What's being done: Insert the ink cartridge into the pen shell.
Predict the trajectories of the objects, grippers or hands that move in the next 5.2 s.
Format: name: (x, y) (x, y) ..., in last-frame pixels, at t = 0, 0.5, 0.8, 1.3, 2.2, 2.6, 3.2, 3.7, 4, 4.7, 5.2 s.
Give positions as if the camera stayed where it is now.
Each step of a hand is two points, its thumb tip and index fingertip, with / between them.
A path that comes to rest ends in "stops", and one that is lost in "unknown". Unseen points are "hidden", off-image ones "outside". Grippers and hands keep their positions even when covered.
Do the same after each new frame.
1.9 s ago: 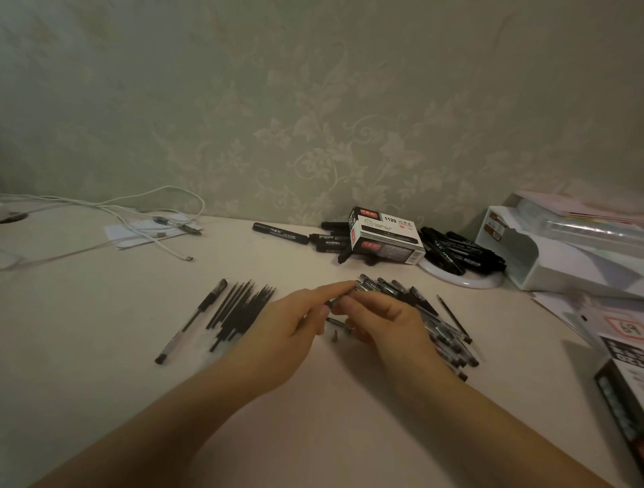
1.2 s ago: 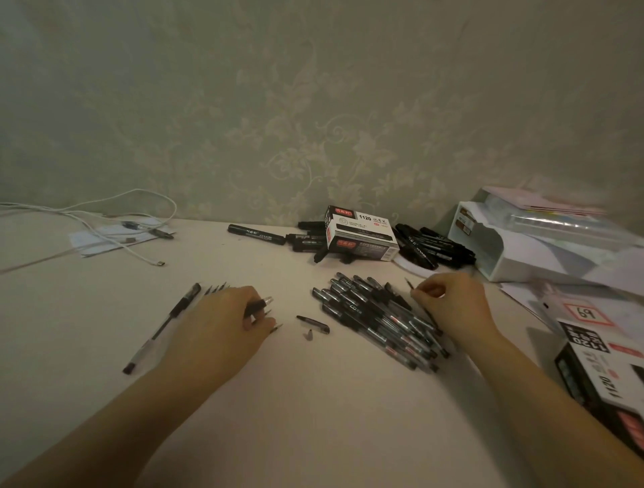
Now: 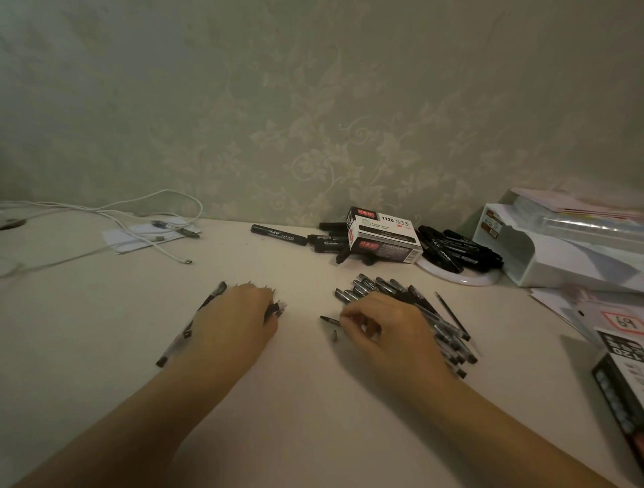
clear pen barrel with black grip: (269, 312) (314, 312) (314, 317) (306, 314) (303, 317) (301, 317) (301, 317) (300, 320) (302, 322) stops
small metal pen tip cone: (334, 336) (334, 336) (334, 336) (334, 336) (334, 336) (334, 336) (334, 336) (353, 301) (340, 310) (336, 315) (335, 320)
black ink cartridge: (276, 311) (343, 303) (349, 300) (381, 290) (380, 289) (380, 289) (337, 303) (335, 304) hidden hidden hidden
left hand: (275, 294)/(267, 301) (339, 307)/(337, 308) (339, 310)/(343, 304) (327, 308)/(339, 305) (325, 306)/(336, 307) (322, 305)/(335, 307) (325, 306)/(337, 304) (323, 307)/(335, 305) (329, 312)/(341, 309) (336, 317)/(343, 320) (334, 322)/(337, 327)
right hand: (344, 319)/(339, 319) (337, 316)/(325, 308) (366, 289)/(351, 291) (407, 277)/(391, 282) (406, 276)/(389, 281) (404, 275)/(388, 281) (330, 323)/(327, 305) (357, 300)/(356, 294) (345, 308)/(342, 301) (337, 311)/(336, 328) (337, 316)/(335, 323)

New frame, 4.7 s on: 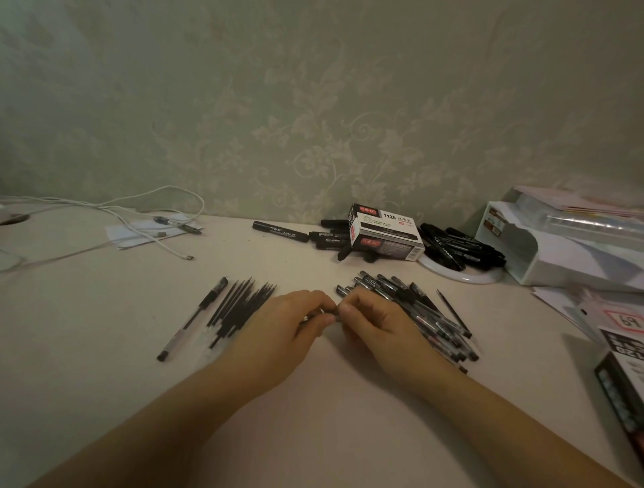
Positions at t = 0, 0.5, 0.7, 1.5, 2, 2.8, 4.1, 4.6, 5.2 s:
clear pen barrel with black grip: (307, 318) (306, 317) (309, 320) (304, 320) (290, 306) (292, 309) (227, 268) (200, 292) (184, 318)
clear pen cap with black clip: (340, 321) (340, 321) (340, 321) (340, 321) (340, 321) (348, 297) (245, 255) (213, 283) (213, 283)
small metal pen tip cone: (337, 311) (336, 316) (339, 319) (336, 315) (323, 292) (326, 300) hidden hidden hidden
clear pen barrel with black grip: hidden hidden hidden hidden hidden hidden hidden (386, 323) (321, 335)
clear pen cap with black clip: hidden hidden hidden hidden hidden hidden hidden (353, 308) (346, 276)
left hand: (337, 313)/(344, 316) (334, 318)/(338, 323) (337, 323)/(335, 321) (337, 316)/(336, 317) (314, 296)/(315, 296) (317, 305)/(319, 302) (233, 258)/(227, 262) (198, 280)/(185, 287) (340, 302)/(343, 301)
right hand: (338, 307)/(337, 324) (338, 312)/(336, 319) (340, 302)/(347, 337) (336, 307)/(333, 321) (347, 299)/(345, 295) (356, 300)/(346, 294) (356, 310)/(364, 308) (358, 307)/(366, 310) (339, 291)/(330, 301)

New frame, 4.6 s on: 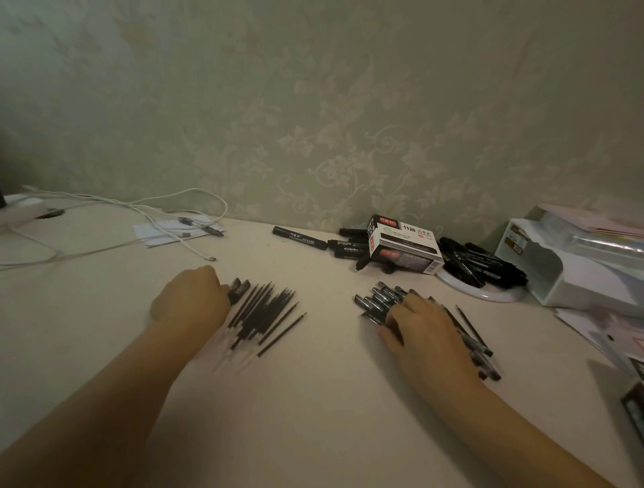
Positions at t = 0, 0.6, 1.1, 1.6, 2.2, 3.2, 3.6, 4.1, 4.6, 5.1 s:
clear pen barrel with black grip: (223, 293) (208, 318) stops
clear pen barrel with black grip: (404, 336) (341, 343) (336, 332) (323, 308) (337, 323) (341, 328) (343, 326) (335, 326) (336, 322) (342, 328)
clear pen cap with black clip: (371, 318) (370, 286) (373, 317) (394, 320) (396, 328) stops
small metal pen tip cone: hidden hidden hidden (344, 297) (364, 314) (364, 325) (367, 320) (359, 340) (345, 335) (345, 335)
thin ink cartridge: hidden hidden hidden hidden hidden hidden hidden (365, 314) (374, 303) (383, 304)
left hand: (221, 282)/(209, 288) (361, 312)/(365, 311) (364, 326)/(352, 339) (341, 306)/(332, 306) (353, 322)/(348, 321) (358, 325)/(362, 328) (357, 321)/(368, 318) (346, 317)/(362, 314) (349, 312)/(379, 293) (371, 339)/(376, 295)
right hand: (377, 318)/(384, 321) (360, 301)/(351, 310) (359, 319)/(357, 326) (368, 325)/(369, 322) (373, 307)/(364, 315) (363, 318)/(362, 323) (367, 319)/(366, 311) (361, 341)/(351, 338) (364, 309)/(358, 308) (389, 295)/(379, 295)

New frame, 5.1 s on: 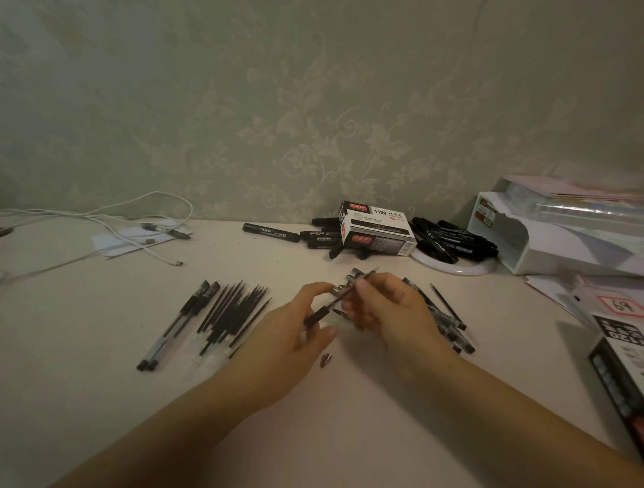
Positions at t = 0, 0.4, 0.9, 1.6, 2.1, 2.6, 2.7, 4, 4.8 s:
clear pen barrel with black grip: (312, 320) (323, 325) (281, 284) (281, 295) (301, 315) (301, 317) (300, 317) (291, 303) (296, 322)
small metal pen tip cone: (326, 359) (326, 359) (326, 359) (326, 359) (326, 359) hidden hidden (316, 327) (331, 308)
thin ink cartridge: (349, 291) (442, 289) (436, 304) stops
black ink cartridge: (249, 325) (249, 325) (272, 314) (306, 298) (371, 283) (371, 283) (370, 283) (311, 288) hidden
left hand: (343, 327)/(344, 283) (339, 327)/(344, 300) (291, 281)/(287, 285) (300, 297)/(291, 310) (318, 305)/(333, 305) (327, 309)/(343, 305) (326, 308)/(343, 305) (302, 298)/(316, 285) (318, 314)/(326, 305)
right hand: (359, 281)/(349, 282) (426, 244)/(424, 246) (424, 290)/(426, 289) (317, 311)/(313, 316) (404, 262)/(386, 268) (399, 266)/(380, 272) (399, 266)/(380, 272) (322, 329)/(311, 325) (331, 311)/(328, 300)

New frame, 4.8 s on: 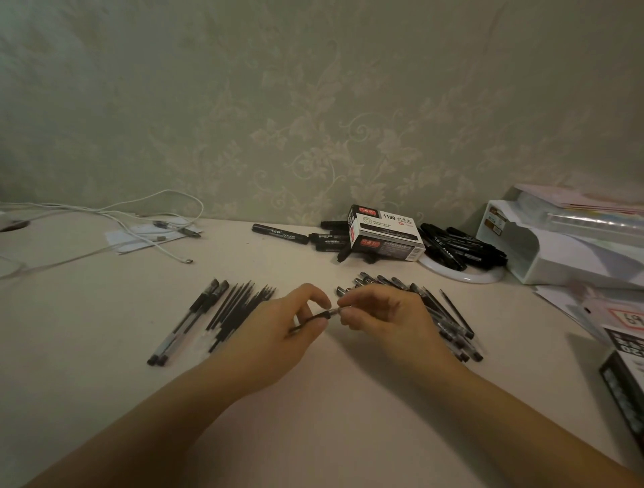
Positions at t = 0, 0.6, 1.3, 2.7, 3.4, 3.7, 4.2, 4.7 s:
clear pen barrel with black grip: (305, 323) (304, 323) (307, 324) (299, 319) (303, 318) (301, 314) (182, 295) (193, 296)
clear pen cap with black clip: hidden hidden hidden (356, 304) (345, 317) (338, 307) (198, 277) (204, 283)
left hand: (327, 317)/(335, 308) (330, 317)/(340, 312) (334, 318)/(344, 313) (318, 313)/(322, 310) (325, 316)/(323, 319) (326, 310)/(323, 312) (186, 282)/(182, 286) (195, 282)/(178, 283)
right hand: (339, 313)/(337, 303) (337, 311)/(335, 315) (344, 299)/(344, 327) (353, 307)/(349, 302) (342, 317)/(336, 313) (338, 310)/(331, 293) (353, 306)/(345, 297) (360, 308)/(367, 304)

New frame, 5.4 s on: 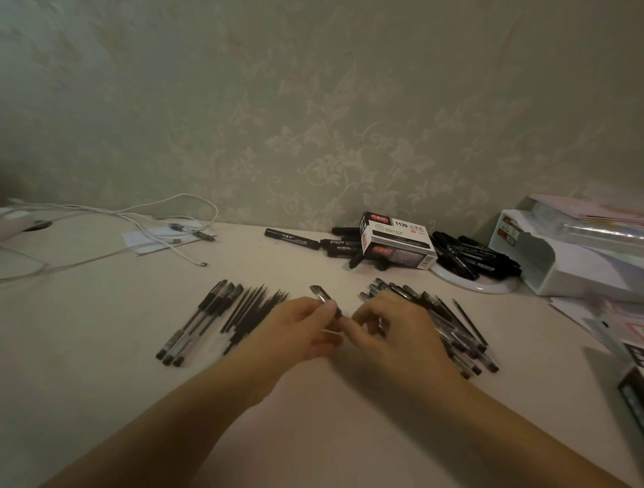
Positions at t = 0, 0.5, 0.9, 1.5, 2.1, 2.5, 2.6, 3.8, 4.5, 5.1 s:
clear pen barrel with black grip: (348, 324) (335, 317) (326, 326) (310, 321) (321, 332) (321, 327) (320, 327) (314, 325) (310, 324) (318, 317)
clear pen cap with black clip: (320, 294) (346, 304) (353, 317) (345, 328) hidden hidden hidden hidden (347, 324) (347, 324)
small metal pen tip cone: hidden hidden hidden (327, 309) (344, 325) (346, 322) (350, 320) (345, 319) (351, 337) (352, 338)
thin ink cartridge: hidden hidden hidden hidden hidden hidden hidden hidden (340, 313) (355, 299)
left hand: (334, 306)/(343, 317) (335, 312)/(351, 331) (351, 323)/(358, 334) (326, 316)/(322, 312) (347, 330)/(342, 324) (341, 323)/(342, 330) (341, 324)/(341, 327) (339, 320)/(340, 321) (331, 315)/(343, 313) (341, 311)/(365, 287)
right hand: (340, 319)/(352, 333) (354, 304)/(347, 297) (345, 314)/(348, 320) (344, 329)/(356, 332) (345, 317)/(346, 338) (343, 328)/(341, 322) (344, 324)/(342, 311) (346, 318)/(346, 315) (350, 337)/(347, 333) (352, 308)/(344, 302)

